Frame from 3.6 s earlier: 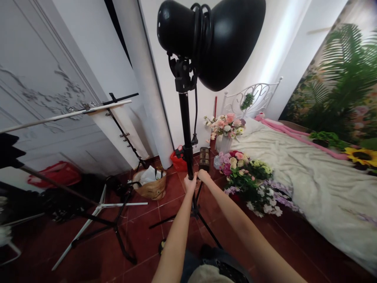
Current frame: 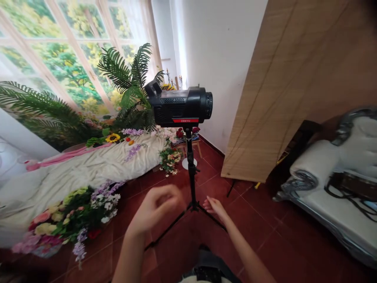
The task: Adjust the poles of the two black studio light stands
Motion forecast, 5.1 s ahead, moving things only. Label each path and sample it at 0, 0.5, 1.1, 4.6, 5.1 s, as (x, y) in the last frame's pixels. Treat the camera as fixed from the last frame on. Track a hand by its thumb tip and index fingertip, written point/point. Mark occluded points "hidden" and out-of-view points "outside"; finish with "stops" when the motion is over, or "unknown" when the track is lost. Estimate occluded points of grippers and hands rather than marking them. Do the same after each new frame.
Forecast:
black light stand with ZHEYU LED light: (190, 148) (188, 146) (188, 147) (187, 134) (186, 133)
right hand: (207, 196)/(205, 201) (197, 167)/(196, 171) (197, 171)/(198, 175) (200, 173)/(198, 168) (199, 169)/(200, 171)

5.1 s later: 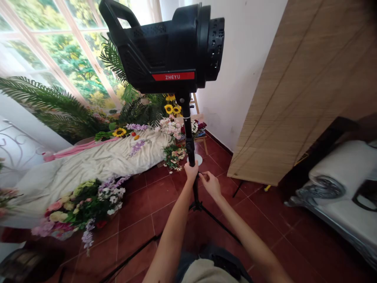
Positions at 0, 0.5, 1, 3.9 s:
black light stand with ZHEYU LED light: (188, 132) (189, 133) (189, 133) (167, 228)
left hand: (197, 161)/(196, 166) (197, 161)/(195, 166) (197, 161)/(196, 166) outside
right hand: (201, 175)/(202, 176) (202, 171)/(199, 179) (203, 173)/(199, 181) outside

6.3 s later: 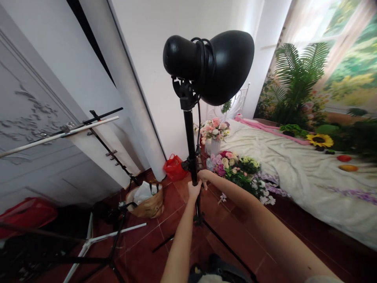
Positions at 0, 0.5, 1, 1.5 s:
right hand: (194, 170)/(198, 174) (205, 189)/(199, 182) (202, 184)/(200, 182) (202, 185)/(198, 182)

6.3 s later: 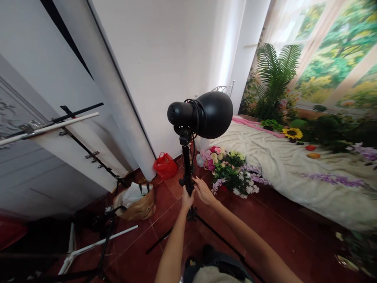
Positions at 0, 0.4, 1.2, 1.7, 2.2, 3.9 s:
right hand: (196, 187)/(193, 179) (195, 174)/(194, 175) (195, 178)/(194, 181) (195, 179)/(194, 182) (192, 177)/(195, 182) unknown

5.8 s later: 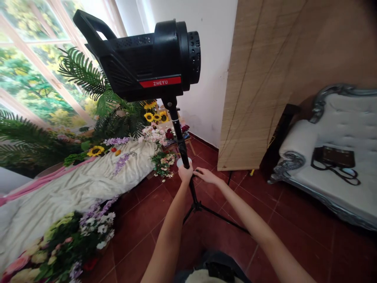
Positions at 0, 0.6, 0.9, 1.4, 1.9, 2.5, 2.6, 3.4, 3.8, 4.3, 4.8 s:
black light stand with ZHEYU LED light: (178, 134) (178, 132) (180, 132) (180, 130) (182, 141) (183, 147) stops
right hand: (194, 173)/(195, 175) (198, 168)/(196, 178) (193, 166)/(196, 166) (174, 146)/(177, 139) (177, 156)/(180, 151) (179, 160)/(182, 155) (179, 161)/(182, 156) (198, 180)/(194, 172) (199, 178)/(195, 172) (197, 175)/(198, 173) (197, 172)/(196, 176)

